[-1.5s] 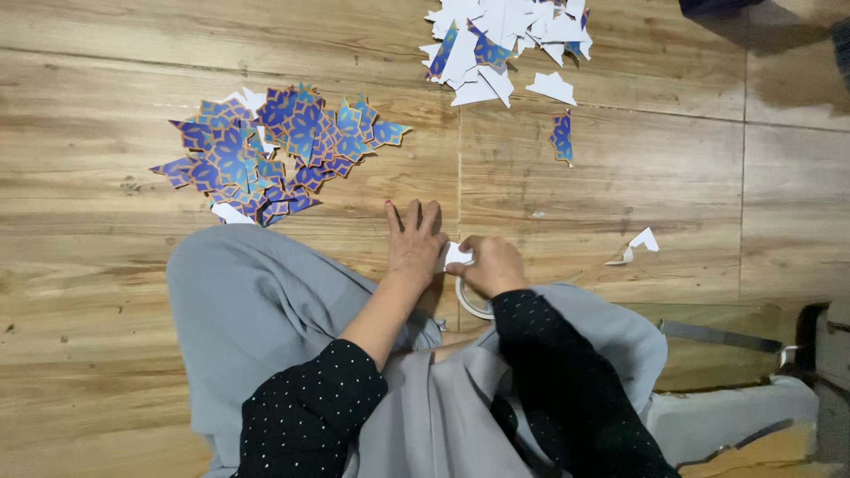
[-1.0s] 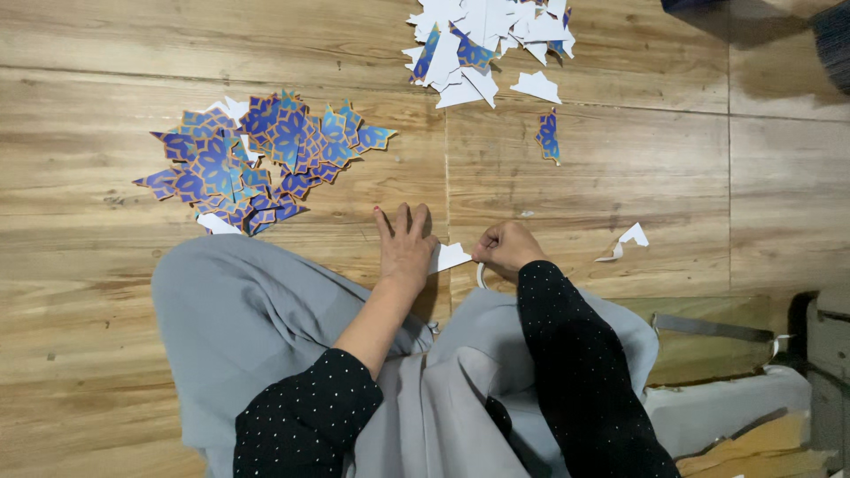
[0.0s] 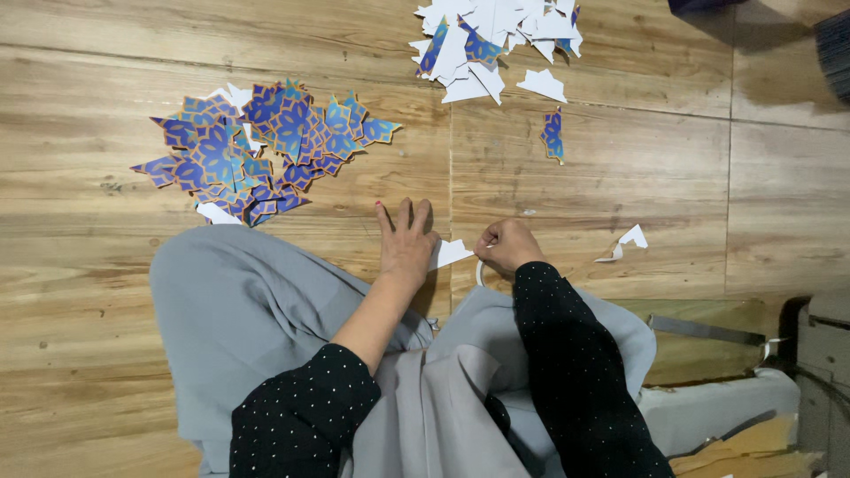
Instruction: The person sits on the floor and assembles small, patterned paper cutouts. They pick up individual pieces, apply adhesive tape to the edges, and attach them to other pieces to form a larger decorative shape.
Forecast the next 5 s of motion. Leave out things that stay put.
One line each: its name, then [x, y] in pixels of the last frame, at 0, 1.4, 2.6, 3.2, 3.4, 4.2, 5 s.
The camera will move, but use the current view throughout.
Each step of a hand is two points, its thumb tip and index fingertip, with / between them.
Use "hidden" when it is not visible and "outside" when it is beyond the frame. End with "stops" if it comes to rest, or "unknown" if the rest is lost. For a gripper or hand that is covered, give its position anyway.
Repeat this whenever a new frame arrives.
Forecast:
white tape roll: [493, 271] [536, 269] [486, 285] [738, 199] [605, 225] [471, 290] [457, 279]
white-backed patterned paper cutout: [377, 130] [377, 130] [377, 130] [356, 121] [370, 121] [440, 222] [427, 235]
left hand: [425, 245]/[434, 241] [440, 261]/[449, 233] [347, 153]/[343, 133] [349, 126]/[350, 132] [357, 127]/[357, 127] [341, 175]/[338, 159] [399, 264]/[414, 255]
right hand: [475, 256]/[481, 250] [542, 202]/[556, 204] [455, 259]/[460, 250] outside/[843, 50] [632, 133]/[589, 125] [456, 232]/[462, 228] [430, 258]/[430, 255]

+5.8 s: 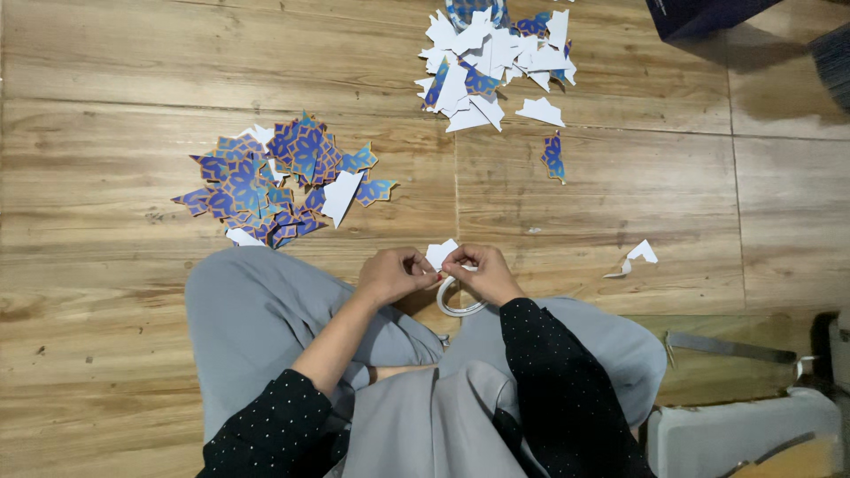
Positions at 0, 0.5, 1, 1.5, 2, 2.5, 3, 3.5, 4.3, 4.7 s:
white tape roll: [461, 293] [464, 293] [473, 299] [455, 317] [448, 320] [448, 318] [448, 315] [451, 322] [495, 285] [495, 293]
white-backed patterned paper cutout: [440, 255] [437, 258] [436, 271] [425, 277] [424, 278] [422, 279] [428, 273] [439, 272] stops
left hand: [434, 281]/[428, 271] [419, 269]/[420, 261] [419, 275]/[435, 257] [420, 277]/[424, 260] [410, 287]/[418, 263] [406, 293]/[415, 264] [407, 298]/[415, 264] [407, 269]/[414, 247] [405, 262]/[414, 245] [406, 261]/[415, 246]
right hand: [444, 270]/[444, 263] [441, 268]/[442, 263] [451, 274]/[454, 269] [425, 296]/[427, 293] [419, 295]/[423, 294] [419, 297]/[423, 295] [419, 295]/[422, 293] [426, 297]/[425, 294] [468, 274]/[471, 268] [467, 275]/[470, 270]

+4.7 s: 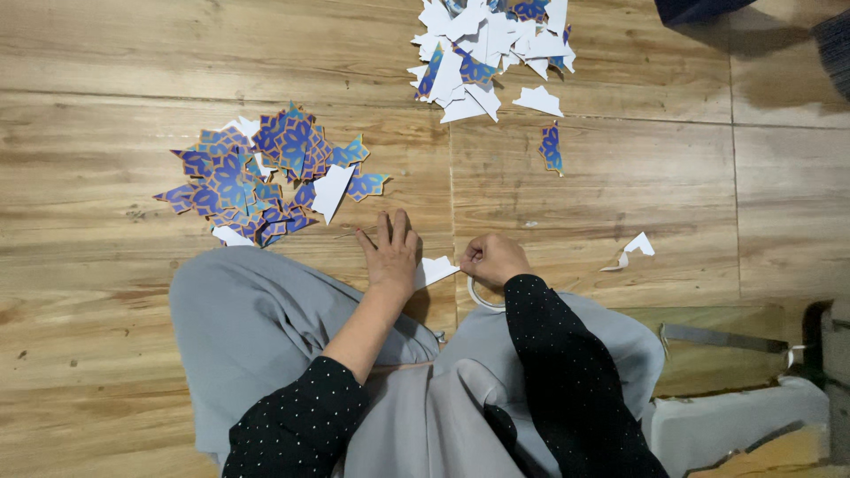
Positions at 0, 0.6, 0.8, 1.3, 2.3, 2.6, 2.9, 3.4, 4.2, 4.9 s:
white tape roll: [490, 288] [491, 290] [495, 287] [495, 289] [519, 272] [526, 285] [511, 301] [489, 249] [469, 296] [476, 285]
white-backed patterned paper cutout: [433, 271] [434, 271] [434, 271] [440, 268] [432, 268] [442, 265] [443, 257] [459, 182] [436, 116] [436, 116]
white-backed patterned paper cutout: [365, 186] [365, 186] [365, 186] [365, 186] [365, 186] [365, 186] [365, 186] [367, 181] [419, 219] [460, 249]
large white-backed patterned paper cutout: [331, 191] [331, 191] [331, 191] [331, 191] [331, 191] [331, 191] [331, 191] [330, 185] [305, 151] [305, 151]
left hand: [399, 257]/[408, 240] [398, 256]/[407, 239] [397, 259]/[407, 240] [423, 272]/[430, 254] [441, 286]/[450, 273] [432, 269]/[432, 255] [424, 265]/[427, 262] [384, 208]/[374, 191] [410, 183]/[418, 163] [420, 267]/[433, 259]
right hand: [462, 270]/[465, 264] [466, 268]/[468, 264] [464, 267]/[468, 264] [461, 268]/[467, 267] [515, 215]/[527, 213] [521, 215]/[541, 212] [477, 234]/[475, 232] [479, 184]/[471, 197] [443, 246]/[450, 218] [466, 243]/[479, 236]

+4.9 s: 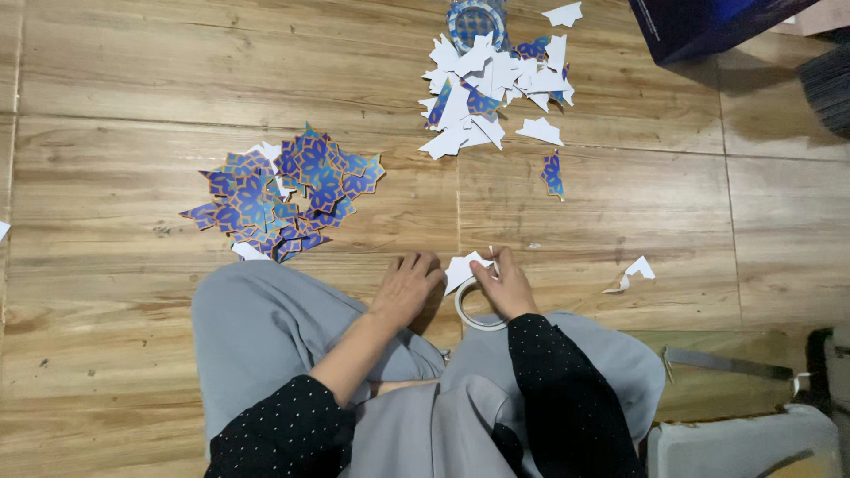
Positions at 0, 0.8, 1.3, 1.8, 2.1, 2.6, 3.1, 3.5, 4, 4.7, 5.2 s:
white tape roll: [481, 304] [478, 308] [463, 330] [450, 334] [450, 335] [450, 334] [451, 335] [453, 334] [498, 301] stops
white-backed patterned paper cutout: [465, 270] [436, 278] [443, 286] [430, 293] [430, 294] [429, 292] [430, 293] [439, 291] [450, 289] stops
left hand: [427, 286]/[439, 278] [427, 277]/[434, 262] [424, 301]/[437, 283] [421, 300]/[440, 282] [421, 302]/[440, 282] [422, 310]/[441, 282] [422, 312]/[439, 280] [424, 305]/[439, 278] [432, 283]/[442, 277] stops
right hand: [471, 263]/[484, 257] [477, 265]/[468, 273] [441, 312]/[442, 305] [428, 308]/[432, 303] [428, 308]/[431, 304] [429, 307]/[431, 304] [429, 307]/[431, 304] [429, 308]/[431, 303] [467, 287]/[475, 283] stops

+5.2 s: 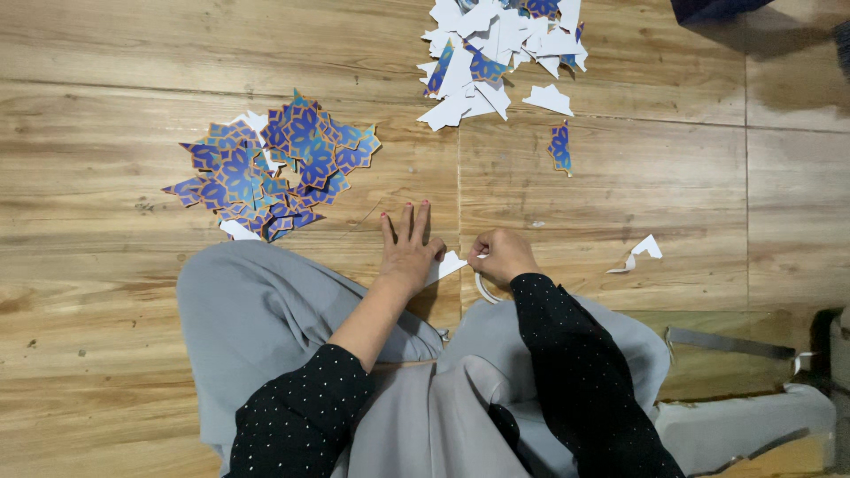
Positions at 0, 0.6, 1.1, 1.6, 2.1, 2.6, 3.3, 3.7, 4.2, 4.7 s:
white tape roll: [497, 283] [500, 282] [517, 277] [521, 283] [481, 291] [529, 292] [478, 217] [491, 249] [496, 267] [486, 274]
white-backed patterned paper cutout: [446, 266] [454, 260] [439, 265] [443, 261] [446, 257] [455, 266] [450, 142] [443, 102] stops
white-backed patterned paper cutout: hidden hidden hidden hidden hidden [355, 147] [353, 142] [351, 136] [361, 135] [434, 239]
left hand: [429, 259]/[439, 255] [440, 271]/[447, 259] [445, 286]/[459, 268] [446, 280]/[459, 266] [445, 277]/[460, 265] [441, 265]/[446, 258] [348, 178]/[354, 155] [364, 153]/[350, 139] [364, 146]/[360, 138] [424, 232]/[446, 209]
right hand: [470, 264]/[474, 258] [468, 265]/[473, 259] [473, 268]/[478, 266] [470, 263]/[476, 261] [472, 260]/[478, 255] [521, 223]/[533, 230] [451, 176]/[476, 145] [476, 209]/[488, 189] [485, 239]/[490, 222] [476, 241]/[474, 240]

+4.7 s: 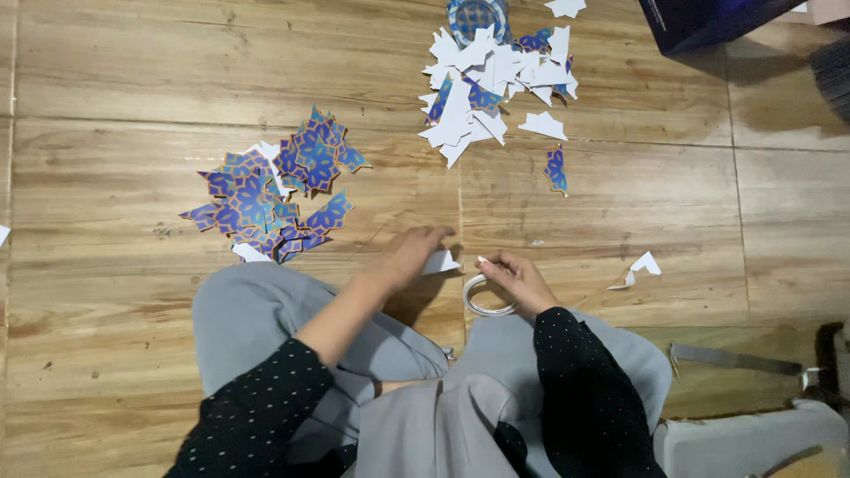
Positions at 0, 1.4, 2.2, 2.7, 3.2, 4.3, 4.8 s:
white tape roll: [490, 295] [451, 321] [450, 320] [478, 295] [497, 292] [495, 295] [499, 311]
white-backed patterned paper cutout: [438, 262] [430, 282] [436, 280] [448, 274] [447, 275] [448, 274] [444, 281]
left hand: [429, 255]/[450, 233] [412, 282]/[422, 276] [416, 288]/[425, 275] [426, 264]/[429, 264] [425, 260]/[425, 263] [422, 261]/[424, 264] [443, 316]/[442, 299]
right hand: [479, 263]/[477, 262] [425, 293]/[428, 292] [429, 296]/[431, 295] [454, 284]/[463, 281] [468, 273]/[472, 266] [469, 274]/[475, 270] [477, 288]/[481, 283]

